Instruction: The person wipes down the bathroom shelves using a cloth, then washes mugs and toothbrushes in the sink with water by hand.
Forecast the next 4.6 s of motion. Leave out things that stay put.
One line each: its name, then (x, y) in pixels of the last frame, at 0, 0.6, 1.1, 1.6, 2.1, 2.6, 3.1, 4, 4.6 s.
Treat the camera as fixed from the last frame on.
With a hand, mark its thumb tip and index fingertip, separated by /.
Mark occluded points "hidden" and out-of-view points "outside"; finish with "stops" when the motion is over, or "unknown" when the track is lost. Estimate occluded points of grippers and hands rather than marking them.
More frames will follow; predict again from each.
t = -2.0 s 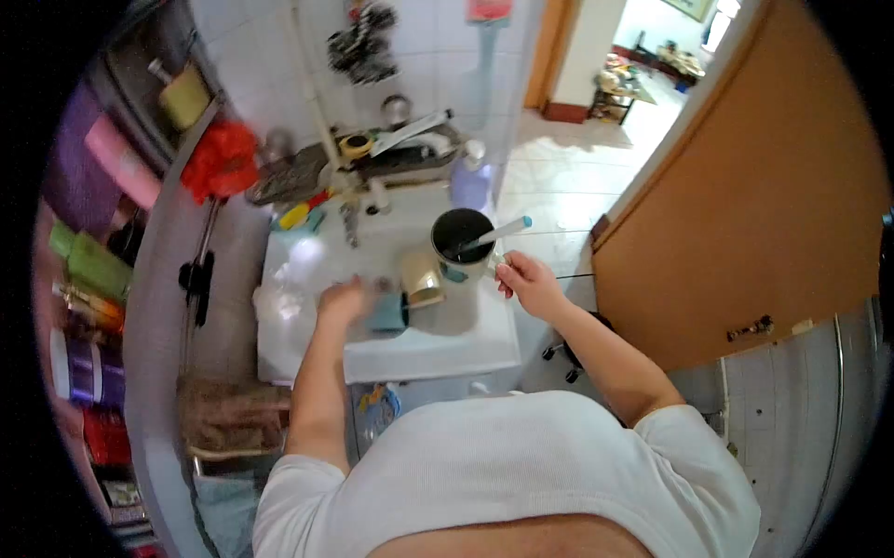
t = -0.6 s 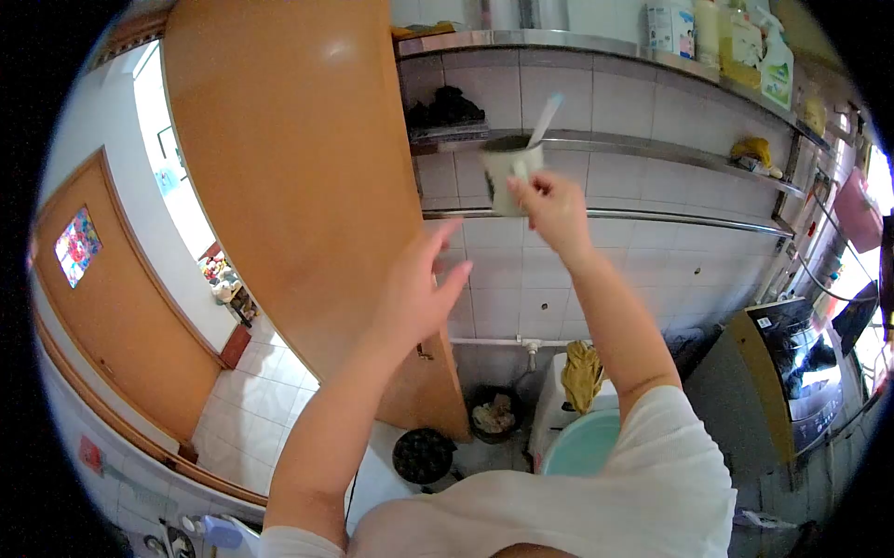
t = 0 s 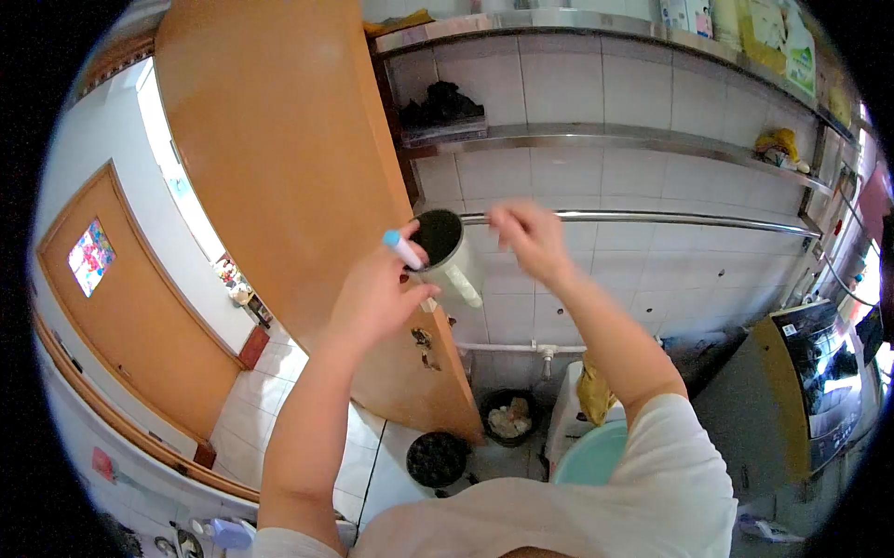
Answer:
pale mug with dark interior and toothbrush: (446, 252) (445, 252) (541, 168) (535, 153) (534, 169) (562, 162) (555, 117) (532, 99) hidden
black cloth: (441, 103) (522, 95) (674, 109) (681, 110) (681, 110) (681, 110) (681, 110) (681, 110) hidden
clear plastic tray: (444, 130) (444, 130) (444, 130) (529, 119) (651, 120) (678, 127) (674, 126) (674, 126) hidden
left hand: (433, 290)/(417, 255) (432, 294)/(421, 265) (526, 193)/(515, 161) (522, 177)/(505, 146) (518, 195)/(507, 165) (542, 188)/(535, 153) (538, 136)/(529, 108) (509, 168)/(509, 123) (295, 541)/(285, 529)
right hand: (485, 219)/(486, 210) (473, 135)/(486, 128) (653, 135)/(655, 128) (568, 141)/(565, 109) (663, 138)/(657, 119) (695, 138)/(688, 120) (677, 144)/(683, 114) (552, 116)/(564, 102) (299, 480)/(289, 474)

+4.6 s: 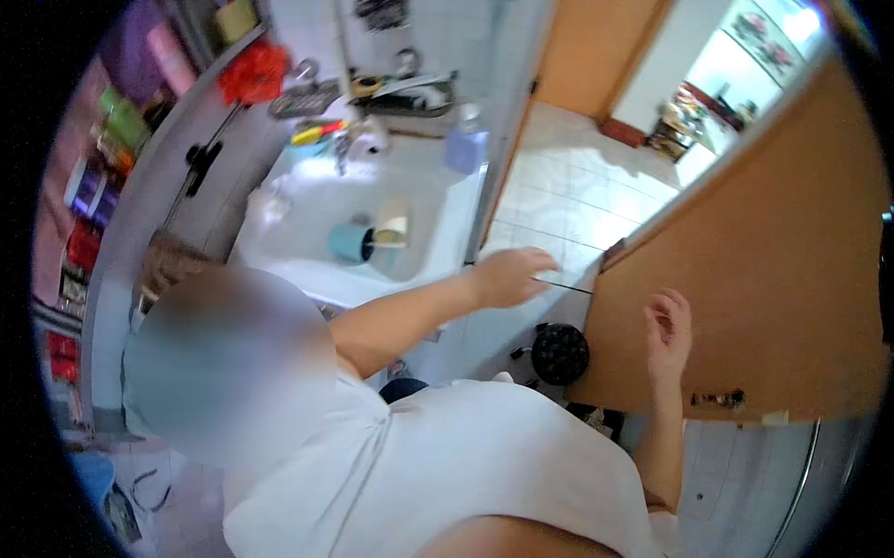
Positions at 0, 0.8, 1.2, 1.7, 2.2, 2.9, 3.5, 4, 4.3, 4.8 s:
blue mug: (351, 243) (328, 221) (321, 215) (321, 212) (325, 211) (327, 215) (240, 222) (235, 233) stops
cream yellow mug: (393, 223) (386, 216) (395, 206) (384, 207) stops
white and pink toothbrush: (386, 246) (386, 246) (386, 246) (386, 246) (355, 257) (314, 226) (222, 232) (234, 215) stops
teal toothbrush: hidden (387, 248) (387, 248) (387, 248) (358, 236) (376, 203) (377, 205) (372, 207) (366, 208) (342, 213)
left hand: (546, 288)/(556, 270) (349, 245)/(367, 225) (316, 224)/(334, 214) (315, 214)/(324, 203) (332, 244)/(333, 236) (318, 218)/(315, 219) (229, 229)/(228, 229) (234, 240)/(213, 253) (239, 237)/(217, 251) (324, 219)/(308, 216)
right hand: (649, 312)/(654, 299) (399, 234)/(388, 212) (396, 199)/(395, 194) (377, 225)/(374, 214) (364, 260)/(369, 258) (375, 214)/(373, 204) (380, 208)/(380, 208) (374, 208)/(374, 206) (369, 210)/(370, 208) (349, 219)/(348, 219)

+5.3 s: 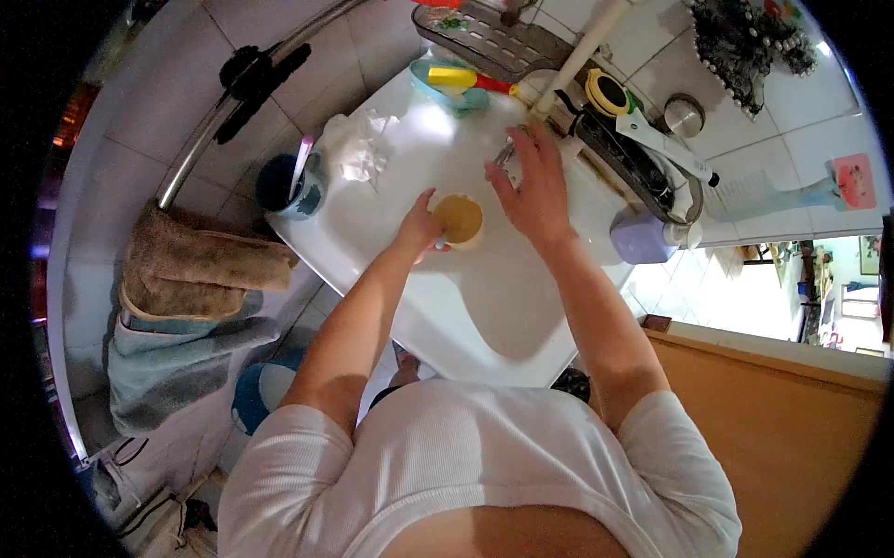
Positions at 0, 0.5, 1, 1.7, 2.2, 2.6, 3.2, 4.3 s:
cream yellow mug: (458, 220) (484, 204) (481, 205) (464, 217) (492, 236) (497, 253) (510, 223) (500, 244)
teal toothbrush: (440, 246) (483, 210) (465, 210) (441, 233) (467, 265) (493, 267) (412, 208) (450, 275)
left hand: (443, 227)/(434, 193) (470, 199)/(466, 173) (468, 200)/(463, 172) (455, 219)/(451, 192) (460, 264)/(494, 258) (509, 302)/(508, 284) (460, 191)/(469, 180) (455, 270)/(463, 258)
right hand: (498, 168)/(511, 134) (524, 160)/(508, 150) (530, 156)/(510, 149) (496, 184)/(509, 144) (475, 284)/(516, 220) (490, 309)/(518, 230) (512, 281)/(546, 213) (466, 259)/(466, 245)

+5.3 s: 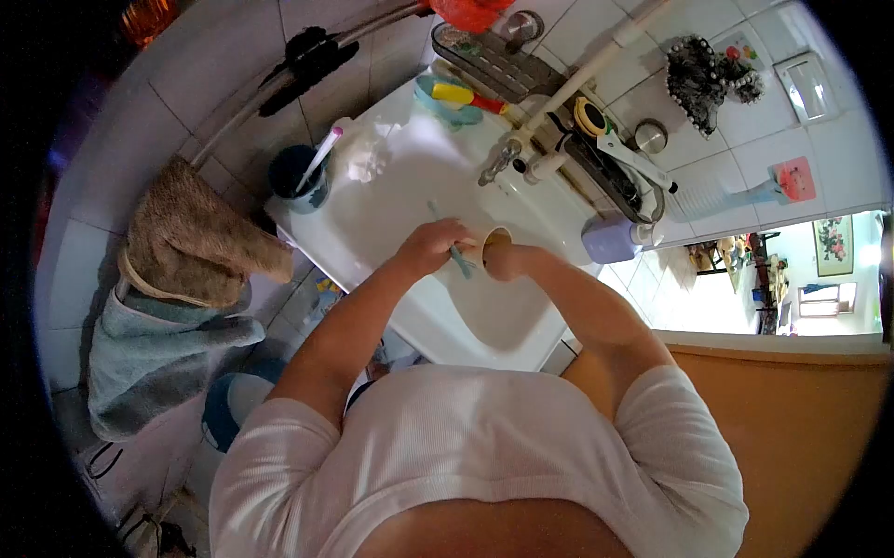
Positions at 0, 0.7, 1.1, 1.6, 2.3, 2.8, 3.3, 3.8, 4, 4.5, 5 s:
cream yellow mug: (487, 248) (488, 234) (466, 248) (484, 245) (486, 247) (484, 246) (467, 224) (489, 229) (493, 226) (500, 229) (494, 213)
teal toothbrush: (451, 244) (445, 237) (446, 269) (451, 251) (456, 241) (459, 232) (423, 209) (456, 237) (471, 250) (477, 241) (447, 222)
left hand: (458, 249)/(470, 236) (451, 226)/(455, 199) (466, 272)/(452, 219) (473, 262)/(478, 225) (476, 247)/(475, 222) (481, 239)/(484, 224) (444, 200)/(453, 210) (465, 199)/(485, 218) (471, 211)/(490, 218) (502, 241)/(499, 191) (473, 216)/(467, 187)
right hand: (496, 274)/(484, 263) (468, 262)/(480, 252) (481, 202)/(445, 226) (482, 297)/(482, 277) (449, 280)/(456, 270) (490, 266)/(484, 258) (503, 238)/(505, 217) (518, 227)/(512, 215) (521, 217)/(516, 212) (531, 235)/(511, 220) (490, 250)/(490, 229)

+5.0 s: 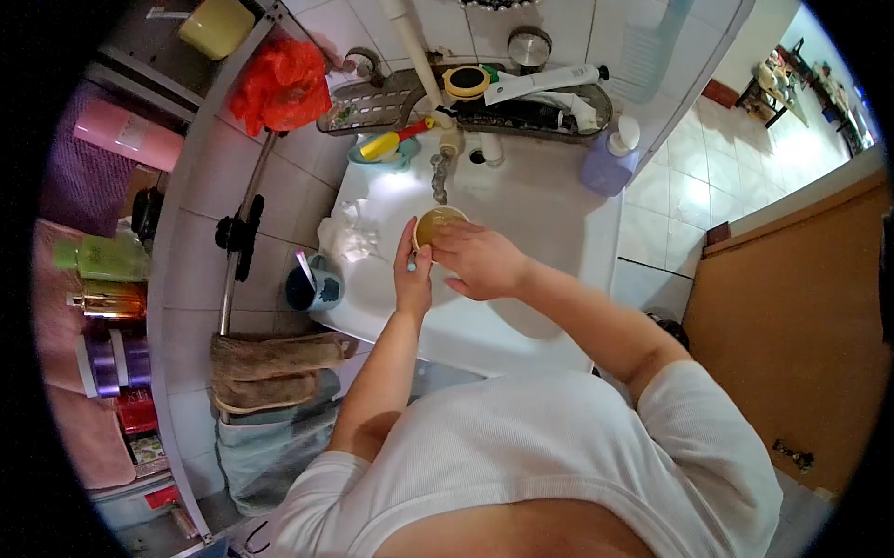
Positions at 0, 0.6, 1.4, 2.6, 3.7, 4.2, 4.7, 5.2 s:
cream yellow mug: (441, 232) (465, 262) (469, 268) (468, 267) (452, 255) (479, 226) (488, 227) (473, 245)
teal toothbrush: (412, 262) (429, 277) (445, 278) (437, 275) (433, 252) (396, 270) (469, 316) (521, 300)
left hand: (426, 246)/(416, 222) (449, 272)/(442, 243) (464, 278)/(455, 245) (456, 273)/(450, 245) (429, 253)/(427, 243) (414, 242)/(426, 236) (477, 291)/(476, 281) (493, 295)/(486, 278)
right hand: (453, 266)/(436, 252) (475, 295)/(467, 291) (475, 296)/(462, 280) (462, 306)/(461, 298) (475, 228)/(457, 236) (501, 210)/(471, 226) (512, 209)/(465, 218) (495, 216)/(464, 226)

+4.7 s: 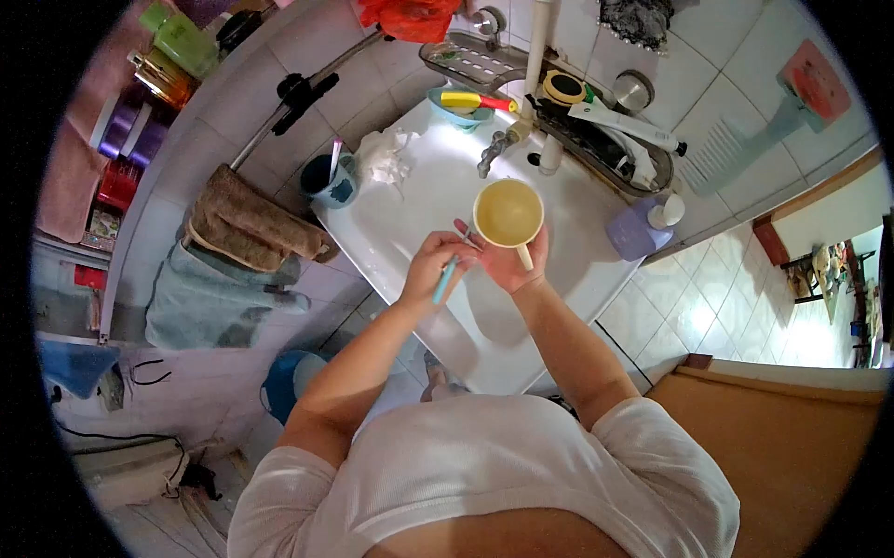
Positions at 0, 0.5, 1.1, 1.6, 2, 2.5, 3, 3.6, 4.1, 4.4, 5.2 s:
cream yellow mug: (508, 215) (486, 221) (482, 233) (487, 232) (490, 227) (480, 237) (475, 237) (485, 237) (482, 246) (487, 234) (492, 217)
teal toothbrush: (446, 279) (498, 290) (520, 287) (518, 292) (521, 284) (528, 287) (516, 284) (529, 282) (533, 279) (532, 286) (457, 231)
left hand: (466, 262)/(470, 253) (477, 271)/(480, 254) (486, 281)/(479, 273) (488, 273)/(480, 272) (478, 270)/(483, 262) (498, 280)/(499, 269) (492, 280)/(491, 272) (486, 281)/(494, 272) (494, 278)/(503, 265) (495, 267)/(501, 258) (483, 262)/(480, 246)
right hand: (538, 212)/(494, 195) (520, 210)/(489, 203) (514, 225)/(482, 217) (521, 221)/(492, 206) (522, 213)/(488, 204) (509, 217)/(477, 211) (503, 219)/(476, 220) (505, 217)/(480, 221) (504, 225)/(476, 233) (516, 217)/(492, 213) (517, 202)/(475, 193)

